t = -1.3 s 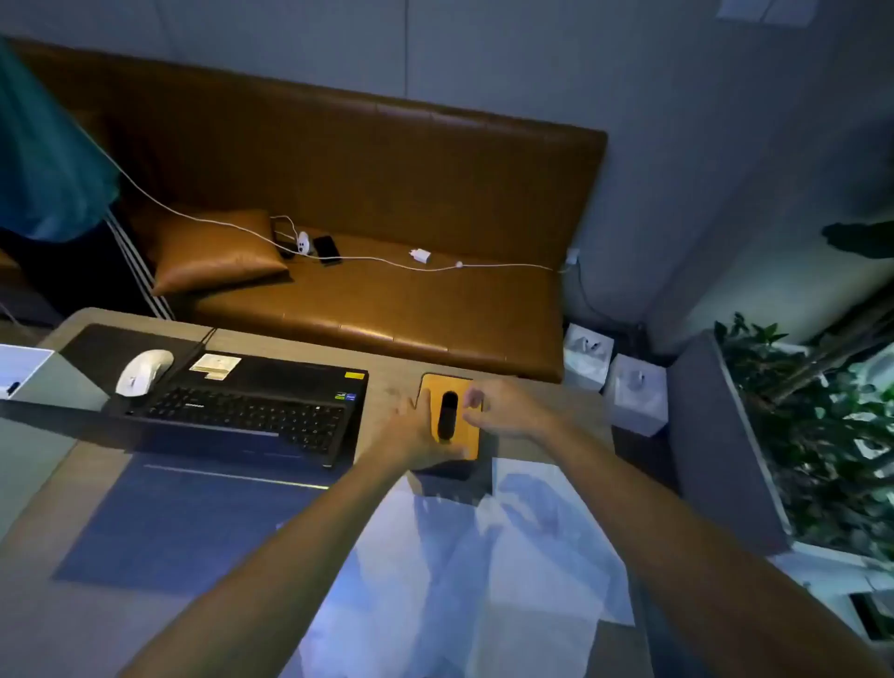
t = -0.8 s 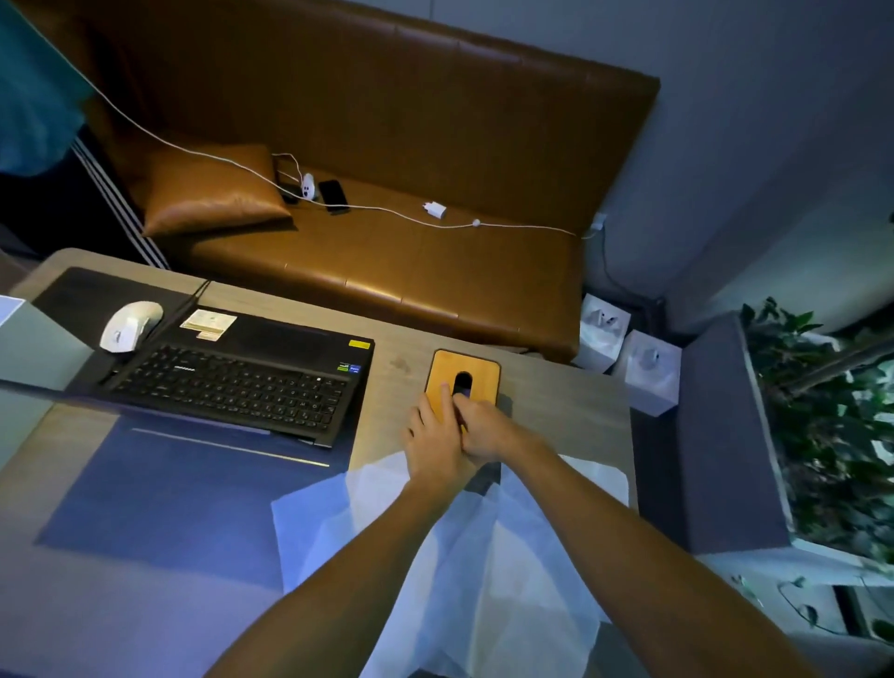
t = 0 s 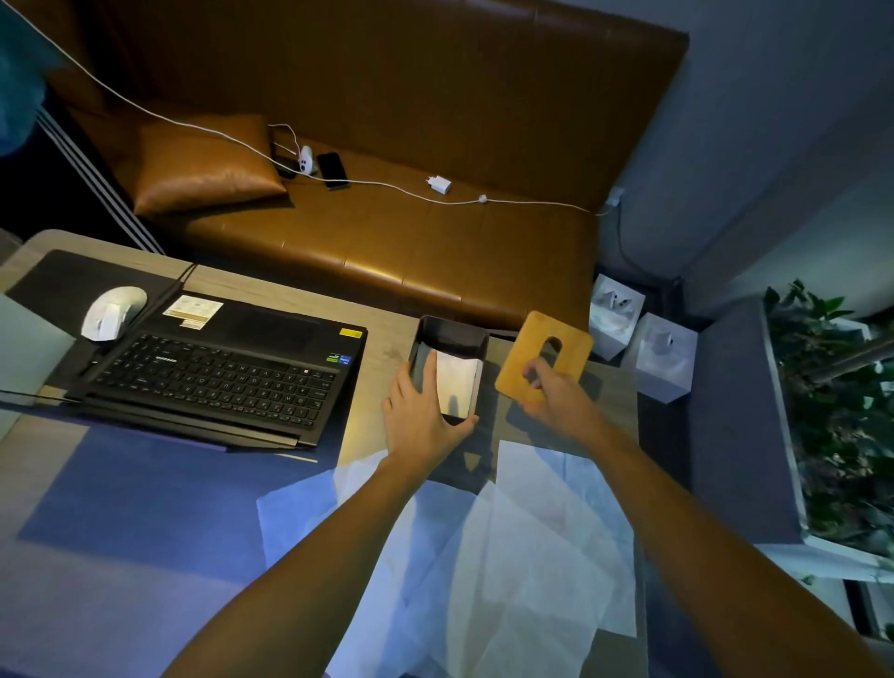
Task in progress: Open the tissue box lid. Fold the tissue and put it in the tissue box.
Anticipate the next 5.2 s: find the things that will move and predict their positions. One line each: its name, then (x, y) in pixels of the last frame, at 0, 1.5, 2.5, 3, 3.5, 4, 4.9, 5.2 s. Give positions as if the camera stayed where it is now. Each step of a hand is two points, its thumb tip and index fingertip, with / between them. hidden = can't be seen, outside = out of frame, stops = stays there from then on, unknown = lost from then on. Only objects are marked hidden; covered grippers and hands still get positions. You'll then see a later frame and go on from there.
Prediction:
wooden slotted tissue box lid: (543, 359) (509, 387) stops
white paper tissue: (531, 587) (515, 601) (488, 565) (459, 566) (462, 549) (460, 554) (470, 547) (460, 551)
left hand: (478, 412)/(429, 352) (473, 549)/(471, 517) (448, 521)/(465, 511) (393, 540)/(417, 515) (430, 570)/(441, 528) (434, 589)/(439, 536) (429, 529)/(429, 519) (427, 542)/(429, 519)
right hand: (517, 406)/(523, 377) (518, 525)/(520, 509) (491, 520)/(499, 490) (441, 581)/(450, 536) (450, 582)/(464, 533) (441, 594)/(454, 544) (485, 539)/(491, 539) (483, 553)/(484, 548)

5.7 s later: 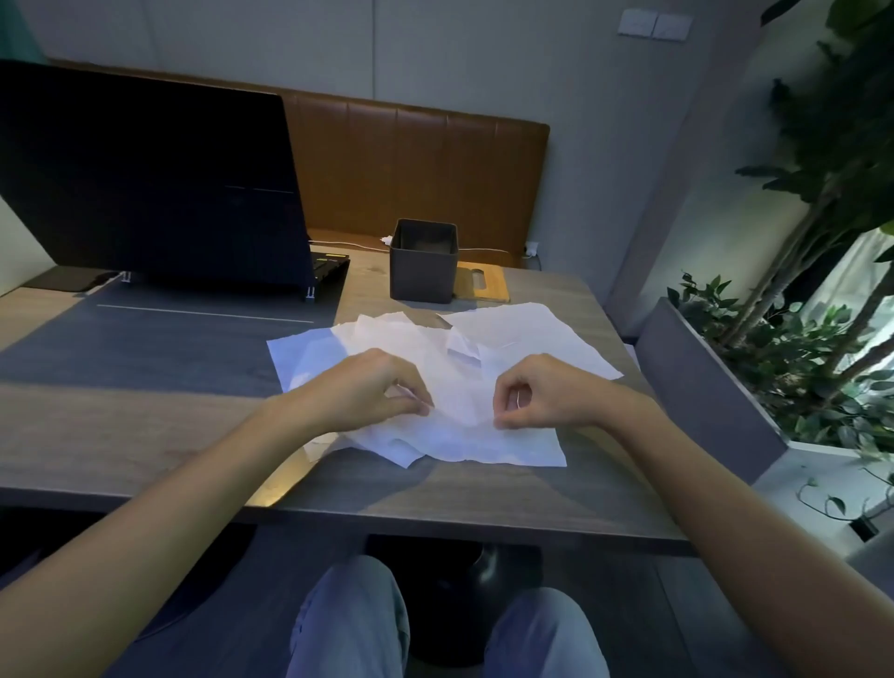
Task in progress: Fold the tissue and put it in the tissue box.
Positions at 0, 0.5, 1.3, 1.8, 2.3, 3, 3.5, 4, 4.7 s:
white paper tissue: (471, 424) (472, 420) (465, 398) (488, 387) (491, 391) (489, 400) (486, 403) (497, 396) (510, 390)
left hand: (424, 405)/(431, 404) (438, 383)/(436, 379) (439, 362)/(451, 344) (424, 349)/(431, 343) (431, 357)/(434, 345) (476, 401)/(468, 367) (476, 391)/(477, 361) (452, 371)/(458, 363) (487, 404)/(487, 382)
right hand: (496, 418)/(501, 418) (482, 392)/(482, 386) (480, 357)/(476, 361) (519, 344)/(514, 348) (523, 361)/(521, 356) (500, 400)/(506, 372) (487, 397)/(495, 365) (532, 380)/(545, 372) (551, 335)/(548, 345)

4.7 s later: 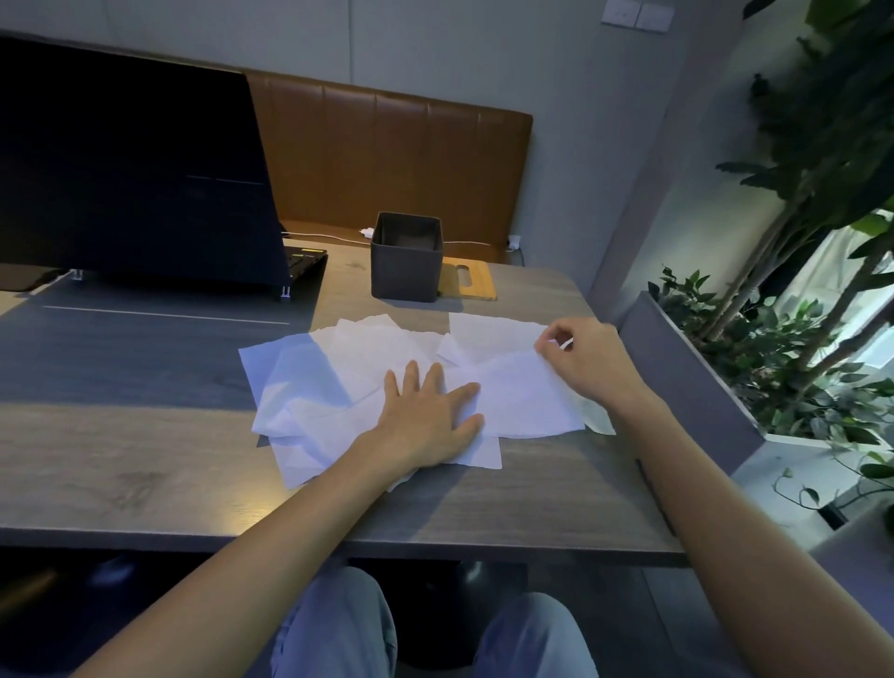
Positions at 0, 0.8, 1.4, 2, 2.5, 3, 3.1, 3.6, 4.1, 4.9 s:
white paper tissue: (500, 396) (427, 400) (433, 403) (436, 401) (436, 380) (450, 366) (447, 357) (416, 352) (418, 325) (407, 320)
left hand: (477, 411)/(475, 387) (376, 371)/(386, 365) (409, 377)/(398, 366) (402, 378)/(404, 369) (449, 307)/(453, 314) (447, 291)/(457, 303) (444, 282)/(452, 291) (414, 279)/(422, 278) (382, 284)/(389, 292) (373, 303)/(379, 295)
right hand: (543, 339)/(540, 348) (410, 336)/(417, 335) (457, 372)/(466, 351) (453, 374)/(454, 356) (448, 317)/(448, 295) (453, 310)/(446, 321) (456, 304)/(448, 318) (460, 303)/(458, 307) (454, 309)/(446, 309) (439, 308)/(448, 289)

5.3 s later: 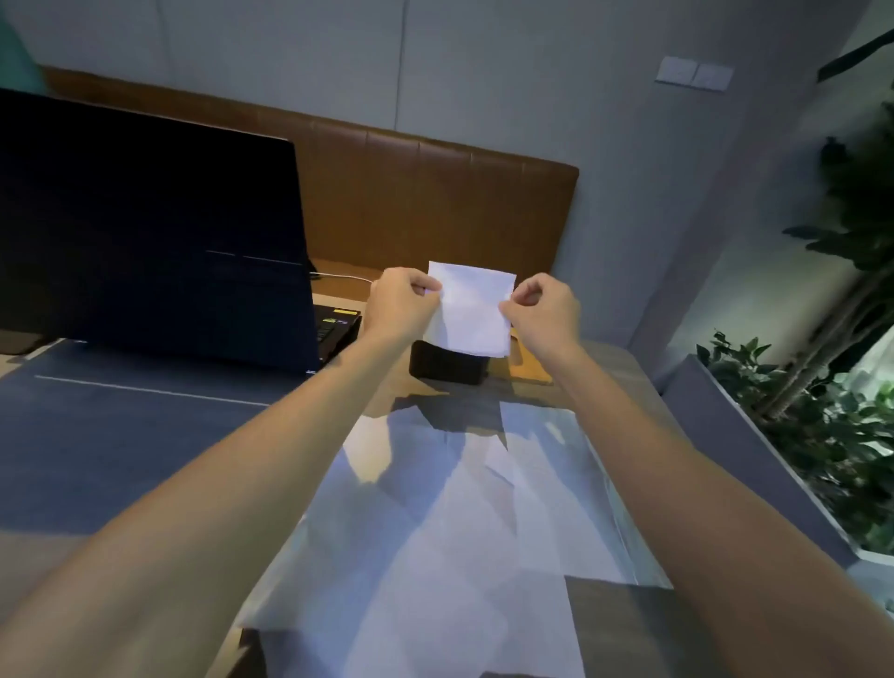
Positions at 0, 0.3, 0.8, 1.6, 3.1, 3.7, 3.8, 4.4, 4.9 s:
white paper tissue: (469, 309) (464, 302) (458, 317) (438, 319) hidden hidden hidden hidden hidden
white paper tissue: (566, 489) (566, 489) (566, 489) (566, 489) (589, 487) (573, 482) (571, 477) (592, 516) (586, 520)
left hand: (433, 288)/(437, 285) (431, 289)/(432, 291) (437, 307)/(434, 298) (522, 399)/(529, 386) (563, 437)/(552, 407) (531, 411)/(516, 407) (534, 400)/(519, 404) (552, 475)/(552, 472) (593, 489)/(574, 462)
right hand: (507, 305)/(512, 301) (496, 296)/(490, 293) (483, 315)/(475, 305) (532, 402)/(528, 380) (632, 432)/(630, 421) (616, 434)/(618, 439) (628, 429)/(629, 434) (674, 507)/(658, 515) (626, 480)/(622, 479)

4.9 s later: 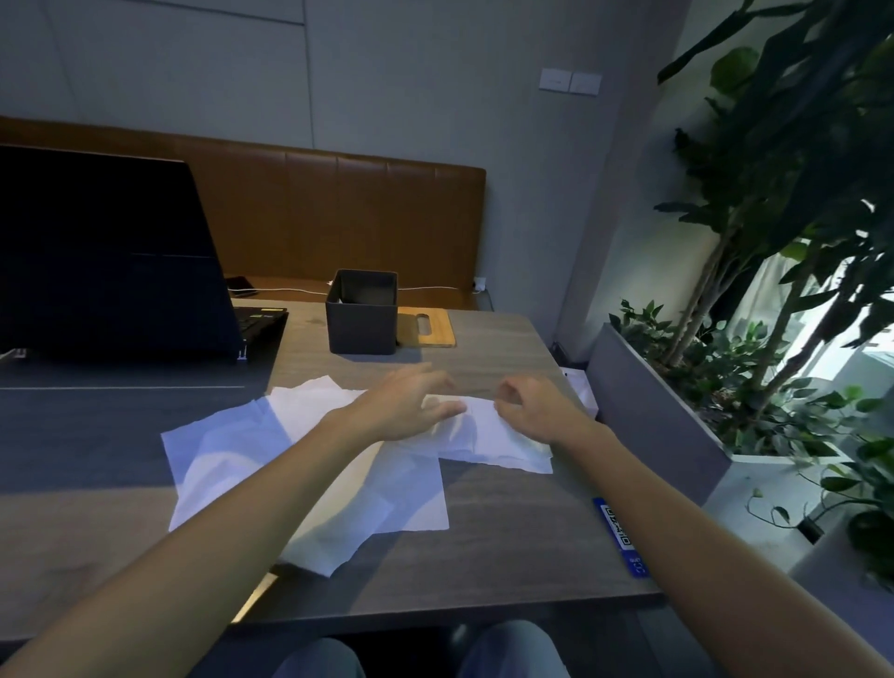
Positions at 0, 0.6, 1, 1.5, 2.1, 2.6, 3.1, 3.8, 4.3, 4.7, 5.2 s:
white paper tissue: (472, 433) (472, 446) (476, 437) (473, 436) (468, 429) (474, 426) (476, 427) (466, 428) (476, 426) (497, 429) (486, 432)
left hand: (466, 402)/(457, 390) (453, 407)/(448, 408) (454, 401)/(463, 377) (432, 413)/(441, 395) (426, 407)/(437, 387) (415, 398)/(423, 384) (476, 420)/(476, 397) (464, 443)/(455, 402) (444, 433)/(448, 405) (484, 433)/(488, 415) (429, 412)/(430, 404)
right hand: (499, 399)/(500, 400) (479, 418)/(486, 417) (492, 401)/(484, 396) (497, 414)/(490, 395) (512, 403)/(507, 398) (530, 407)/(528, 397) (538, 396)/(531, 402) (489, 421)/(498, 395) (516, 408)/(527, 414) (549, 377)/(547, 385) (476, 369)/(481, 358)

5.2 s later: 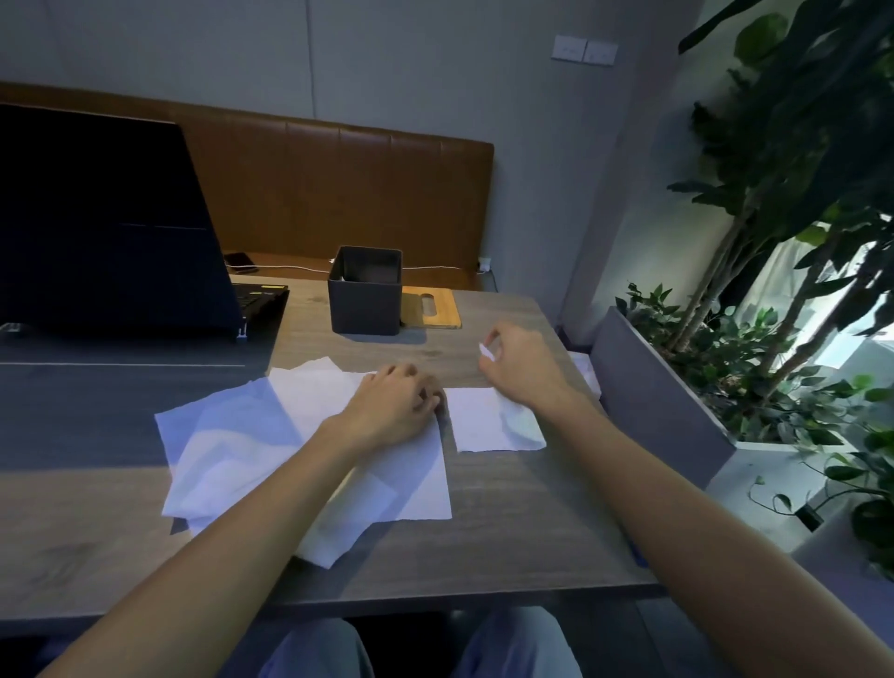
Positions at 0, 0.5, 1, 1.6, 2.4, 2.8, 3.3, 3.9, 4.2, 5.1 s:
white paper tissue: (493, 417) (497, 422) (500, 425) (488, 421) (489, 418) (479, 416) (469, 372) (393, 272) (373, 267) (374, 288)
left hand: (435, 395)/(436, 387) (455, 393)/(447, 398) (467, 393)/(460, 396) (459, 378)/(461, 371) (475, 418)/(468, 382) (476, 423)/(454, 384) (448, 346)/(420, 325) (363, 255)/(363, 273) (354, 248)/(344, 239) (358, 284)/(354, 282)
right hand: (483, 352)/(488, 341) (536, 389)/(524, 392) (507, 391)/(506, 393) (512, 391)/(510, 392) (498, 432)/(508, 395) (509, 411)/(525, 414) (490, 349)/(490, 320) (427, 275)/(417, 273) (401, 265)/(391, 266) (391, 286)/(384, 285)

